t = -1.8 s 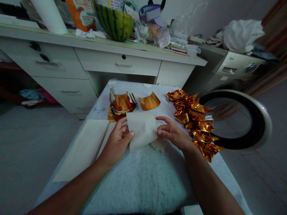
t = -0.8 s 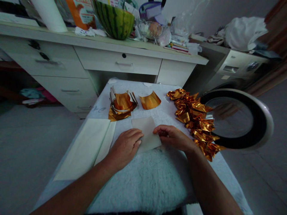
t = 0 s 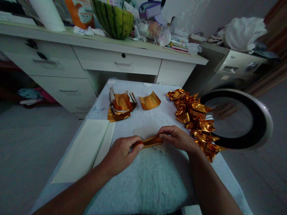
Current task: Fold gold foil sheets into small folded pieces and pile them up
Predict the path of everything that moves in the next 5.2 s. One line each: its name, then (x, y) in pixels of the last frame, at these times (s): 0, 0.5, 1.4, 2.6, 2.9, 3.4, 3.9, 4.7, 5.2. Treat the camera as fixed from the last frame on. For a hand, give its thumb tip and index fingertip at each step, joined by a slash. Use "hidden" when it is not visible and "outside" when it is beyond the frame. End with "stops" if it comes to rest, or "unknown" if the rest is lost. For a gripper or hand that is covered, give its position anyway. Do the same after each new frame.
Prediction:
left hand: (142, 144)/(143, 149) (138, 138)/(138, 137) (136, 138)/(138, 135) (139, 132)/(139, 136) (138, 132)/(139, 135) (139, 132)/(139, 136) (138, 132)/(138, 134) (137, 131)/(137, 135) (137, 137)/(137, 139)
right hand: (158, 136)/(159, 141) (156, 132)/(155, 134) (155, 133)/(153, 130) (153, 133)/(155, 136) (153, 134)/(155, 136) (153, 134)/(155, 137) (153, 134)/(155, 137) (155, 132)/(157, 136) (154, 133)/(157, 133)

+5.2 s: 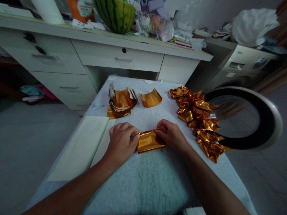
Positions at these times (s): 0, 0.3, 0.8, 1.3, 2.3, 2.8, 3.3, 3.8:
left hand: (137, 135)/(138, 137) (137, 135)/(137, 138) (136, 134)/(137, 128) (138, 139)/(144, 140) (150, 154)/(152, 147) (149, 161)/(149, 151) (145, 156)/(144, 159) (140, 152)/(139, 156)
right hand: (155, 132)/(158, 131) (156, 131)/(157, 128) (156, 131)/(158, 129) (156, 130)/(153, 134) (152, 134)/(151, 137) (152, 136)/(151, 136) (148, 144)/(152, 137) (146, 149)/(152, 137)

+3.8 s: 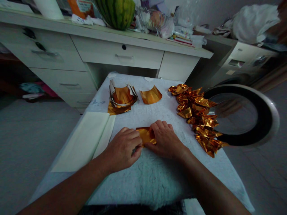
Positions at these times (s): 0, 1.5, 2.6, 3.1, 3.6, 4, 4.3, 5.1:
gold foil sheet with white backing: (148, 136) (150, 136) (148, 134) (148, 131) (148, 130) (146, 126) (147, 125) (147, 132)
left hand: (140, 146)/(139, 150) (137, 144)/(147, 140) (147, 140)/(148, 145) (141, 135)/(142, 138) (143, 137)/(145, 139) (138, 133)/(142, 133) (140, 133)/(144, 132) (140, 137)/(139, 141)
right hand: (145, 144)/(151, 132) (161, 142)/(159, 118) (153, 143)/(151, 144) (153, 136)/(155, 139) (151, 137)/(150, 139) (161, 131)/(156, 126) (154, 134)/(153, 134) (155, 136)/(155, 139)

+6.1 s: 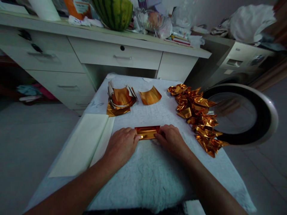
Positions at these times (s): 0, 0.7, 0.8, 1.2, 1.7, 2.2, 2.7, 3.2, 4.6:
left hand: (139, 136)/(135, 139) (138, 135)/(135, 139) (138, 135)/(135, 139) (138, 135)/(134, 139) (138, 136)/(133, 140) (137, 136)/(133, 135) (141, 139)/(144, 139) (139, 144)/(145, 142) (128, 151)/(140, 142)
right hand: (156, 134)/(159, 138) (156, 134)/(160, 138) (156, 134)/(160, 138) (156, 134)/(159, 138) (156, 134)/(160, 138) (156, 134)/(159, 137) (156, 134)/(160, 138) (157, 133)/(153, 137) (151, 135)/(154, 127)

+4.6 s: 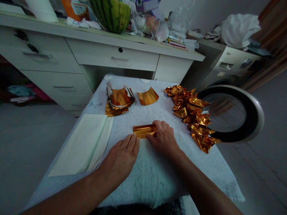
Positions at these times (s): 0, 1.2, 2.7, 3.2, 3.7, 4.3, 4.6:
gold foil sheet with white backing: (145, 131) (145, 133) (144, 134) (147, 129) (140, 130) (145, 124) (145, 128)
left hand: (127, 150)/(138, 141) (137, 138)/(137, 141) (137, 128)/(136, 118) (136, 129)/(134, 122) (146, 133)/(145, 130) (135, 124)/(135, 128) (136, 124)/(136, 126)
right hand: (148, 134)/(152, 126) (155, 134)/(155, 132) (153, 129)/(156, 120) (156, 124)/(159, 126) (151, 137)/(145, 127) (158, 124)/(156, 118) (159, 129)/(156, 128)

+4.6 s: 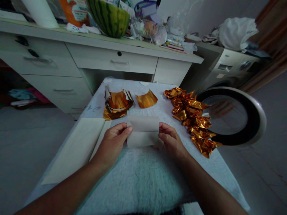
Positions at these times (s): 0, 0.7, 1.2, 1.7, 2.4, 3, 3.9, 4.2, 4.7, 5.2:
gold foil sheet with white backing: (143, 131) (143, 139) (145, 139) (147, 140) (147, 138) (146, 136) (146, 136) stops
left hand: (134, 128)/(134, 130) (134, 136)/(136, 135) (138, 144)/(148, 141) (147, 163)/(148, 142) (145, 153)/(147, 144) (139, 140)/(142, 140) (139, 140)/(141, 142) (138, 138)/(139, 125) (139, 138)/(140, 132) (138, 138)/(140, 140)
right hand: (157, 133)/(154, 132) (152, 134)/(154, 129) (152, 135)/(152, 136) (162, 143)/(151, 141) (155, 142)/(154, 145) (153, 137)/(154, 131) (155, 137)/(155, 135) (154, 136)/(154, 133) (154, 137)/(152, 129) (152, 138)/(152, 139)

